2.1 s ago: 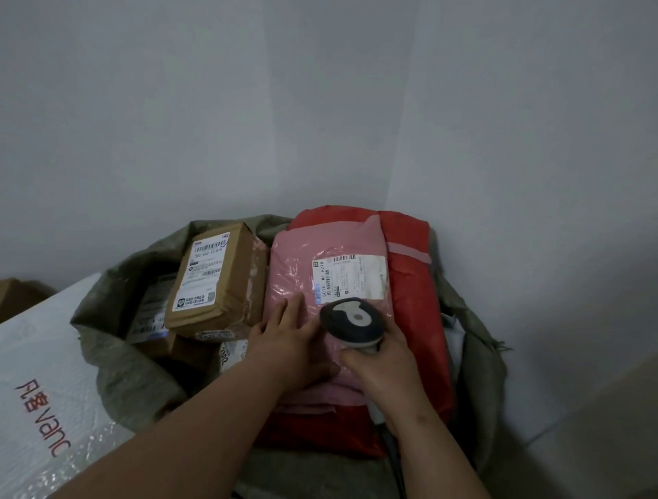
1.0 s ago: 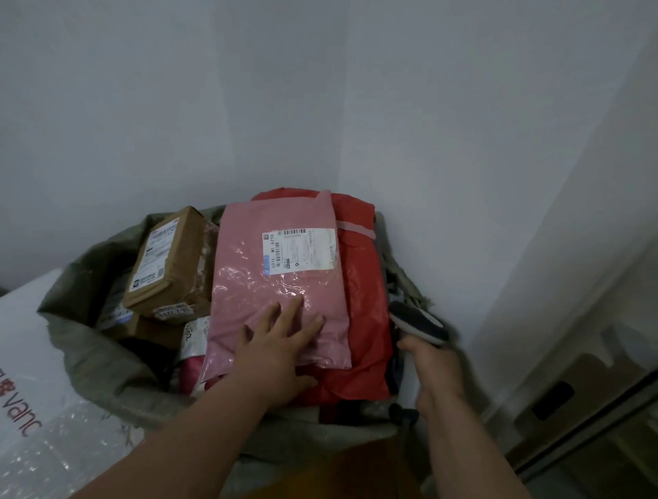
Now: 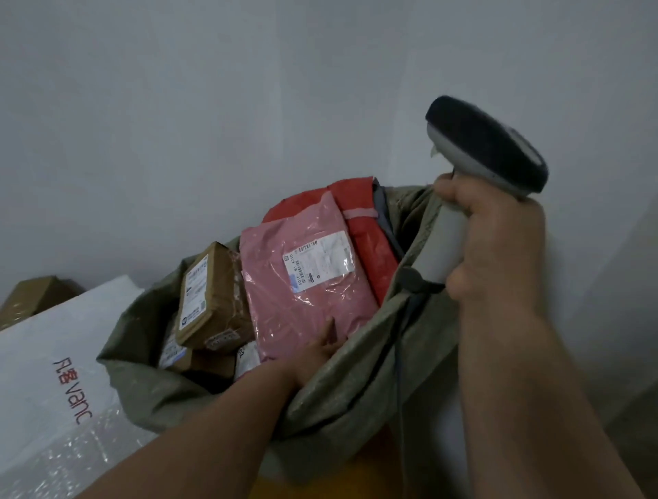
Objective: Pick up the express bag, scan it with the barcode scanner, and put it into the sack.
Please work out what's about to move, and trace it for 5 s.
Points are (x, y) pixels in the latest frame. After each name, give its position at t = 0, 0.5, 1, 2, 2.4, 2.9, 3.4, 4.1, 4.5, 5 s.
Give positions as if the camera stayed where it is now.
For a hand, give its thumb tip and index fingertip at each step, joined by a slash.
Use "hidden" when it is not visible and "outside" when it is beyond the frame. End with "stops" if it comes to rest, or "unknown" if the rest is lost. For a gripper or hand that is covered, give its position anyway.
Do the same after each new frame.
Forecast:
black and gray barcode scanner: (475, 165) (453, 245) (339, 312) outside outside outside outside outside outside outside
pink plastic express bag: (305, 280) (328, 294) (320, 308) stops
green woven sack: (288, 340) (296, 354) (311, 360) stops
cream bubble mailer: (72, 453) (72, 453) (72, 453) (72, 453) outside outside outside outside outside outside
left hand: (346, 365)/(341, 319) (374, 363)/(364, 344) (297, 447)/(289, 437) outside outside outside outside outside outside outside
right hand: (434, 189)/(438, 189) (429, 262)/(437, 267) (318, 345)/(318, 352) outside outside outside outside outside outside outside

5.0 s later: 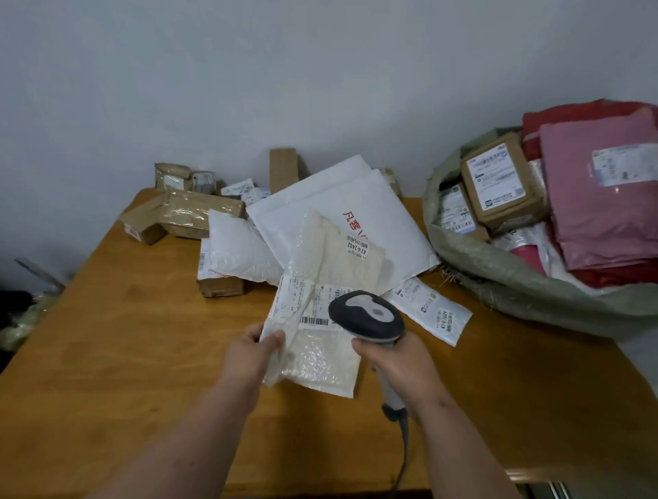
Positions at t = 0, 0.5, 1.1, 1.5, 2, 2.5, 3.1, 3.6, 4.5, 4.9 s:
black and gray barcode scanner: (369, 324) (393, 317) (411, 321) (446, 309) (513, 257) outside (627, 204) (419, 240) (434, 310) (447, 328)
cream bubble mailer: (324, 306) (325, 275) (334, 269) (357, 261) (422, 188) (613, 168) (609, 217) stops
small white express pouch: (429, 310) (429, 310) (429, 310) (429, 310) (429, 310) (429, 310) (429, 310) (429, 310) (429, 310) (418, 332)
left hand: (281, 330)/(279, 323) (282, 307)/(284, 302) (296, 306)/(297, 303) (325, 299)/(326, 294) (396, 223)/(396, 218) (581, 199)/(583, 164) (529, 207)/(527, 189) (326, 269)/(316, 259) (410, 319)/(408, 314) (416, 340)/(410, 337)
right hand: (350, 342)/(356, 335) (371, 335)/(370, 321) (396, 344)/(389, 328) (425, 325)/(429, 317) (488, 260)/(492, 257) (651, 224)/outside (602, 206)/(607, 206) (399, 253)/(408, 251) (433, 312)/(430, 312) (444, 346)/(442, 343)

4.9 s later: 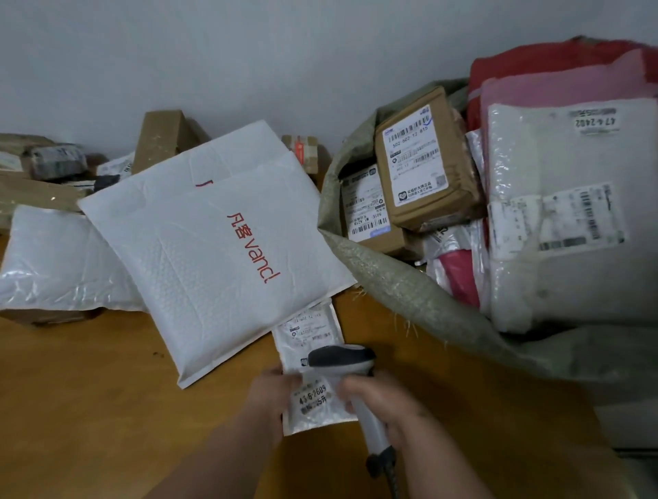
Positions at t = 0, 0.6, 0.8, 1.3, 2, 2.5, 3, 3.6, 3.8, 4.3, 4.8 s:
black and gray barcode scanner: (344, 366) (331, 424) (300, 450) (353, 485) outside outside (434, 412) outside outside outside (391, 261)
small white express pouch: (314, 365) outside outside (243, 493) (260, 471) (269, 460) (300, 350) (498, 157) (580, 144) (603, 201) (603, 201)
left hand: (305, 381)/(303, 373) outside/(246, 438) outside/(224, 461) (204, 493)/(219, 466) (223, 491)/(233, 462) (238, 489)/(246, 460) (262, 373)/(271, 343) (494, 168)/(511, 142) (598, 149)/(574, 97) (604, 200)/(593, 146) (239, 264)/(235, 242)
right hand: (335, 394)/(335, 387) (291, 448)/(299, 445) (261, 479)/(268, 468) outside/(316, 489) outside outside (385, 436)/(401, 408) (623, 261)/(626, 265) outside outside (349, 283)/(363, 269)

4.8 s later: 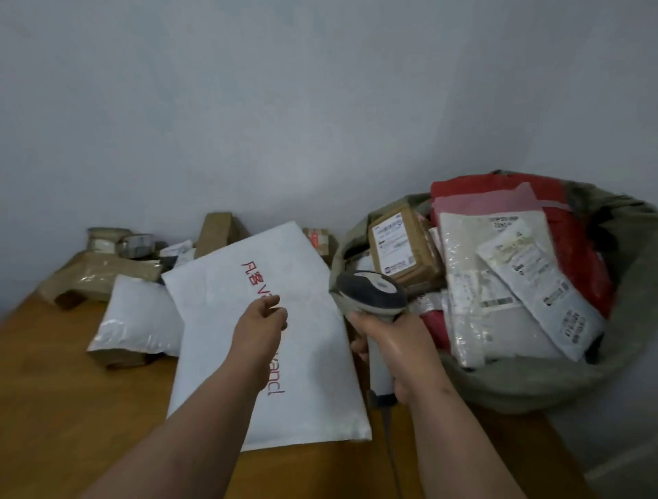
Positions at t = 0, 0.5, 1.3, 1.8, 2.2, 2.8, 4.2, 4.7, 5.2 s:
black and gray barcode scanner: (372, 301) (300, 352) (256, 383) (258, 432) (258, 437) (266, 451) (236, 449) (205, 391) (189, 380)
large white Vancl mailer: (272, 370) (267, 373) (317, 402) (311, 417) (318, 423) (303, 434) (198, 416) (204, 417) (206, 424)
left hand: (281, 308)/(278, 296) (197, 397)/(175, 391) (219, 387)/(212, 394) (241, 439)/(233, 462) (249, 450)/(245, 472) (255, 466)/(249, 475) outside/(143, 482) (116, 450)/(86, 435) (127, 434)/(111, 420)
right hand: (348, 312)/(357, 308) (279, 366)/(288, 364) (240, 398)/(250, 397) (238, 450)/(250, 437) (238, 458)/(252, 440) (239, 481)/(258, 450) (204, 456)/(213, 464) (176, 394)/(180, 410) (162, 381)/(167, 397)

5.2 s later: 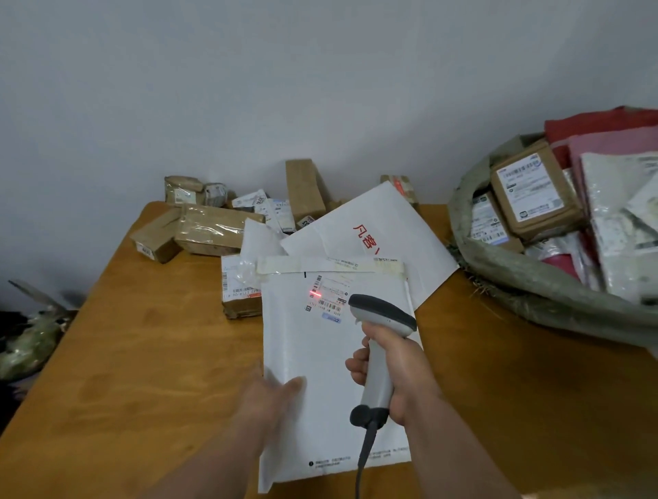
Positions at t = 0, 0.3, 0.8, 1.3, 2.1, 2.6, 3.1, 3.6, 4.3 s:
black and gray barcode scanner: (381, 323) (381, 323) (379, 325) (379, 327) (491, 270) outside outside outside outside
green woven sack: (571, 237) (571, 237) (571, 237) (571, 237) (571, 237) (571, 237) (571, 237) (516, 254) (517, 255)
large white Vancl mailer: (337, 365) (335, 365) (335, 366) (333, 363) (324, 239) (539, 142) (630, 169) (652, 192) (626, 207)
left hand: (301, 375)/(269, 364) (307, 374)/(281, 368) (307, 375)/(280, 367) (310, 378)/(287, 376) (339, 280)/(313, 267) (599, 188)/(562, 182) outside/(651, 176) outside outside
right hand: (358, 325)/(357, 339) (358, 326)/(357, 340) (355, 328)/(356, 342) (356, 331)/(355, 345) (463, 277)/(463, 285) outside outside outside outside

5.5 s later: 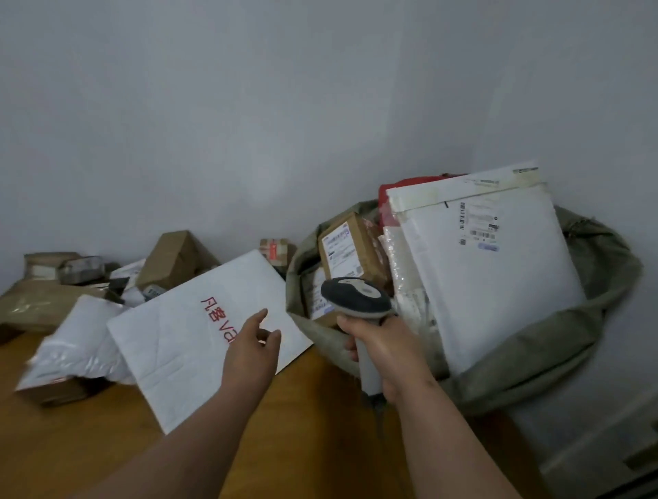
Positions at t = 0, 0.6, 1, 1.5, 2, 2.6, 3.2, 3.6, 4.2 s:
black and gray barcode scanner: (359, 306) (206, 349) (213, 337) (180, 348) (232, 437) (210, 476) (211, 464) (211, 466) (215, 461)
large white Vancl mailer: (206, 334) (206, 334) (224, 335) (142, 265) (142, 422) (191, 481) (200, 480) stops
left hand: (275, 326)/(263, 305) (146, 394)/(123, 397) (167, 362)/(159, 361) (69, 297)/(80, 286) outside/(112, 466) outside outside outside outside
right hand: (335, 318)/(342, 322) (188, 359)/(199, 358) (197, 346)/(208, 343) (155, 354)/(171, 352) (198, 426)/(219, 439) (179, 480)/(192, 488) (181, 467)/(196, 476) (184, 467)/(194, 481) (188, 461)/(198, 476)

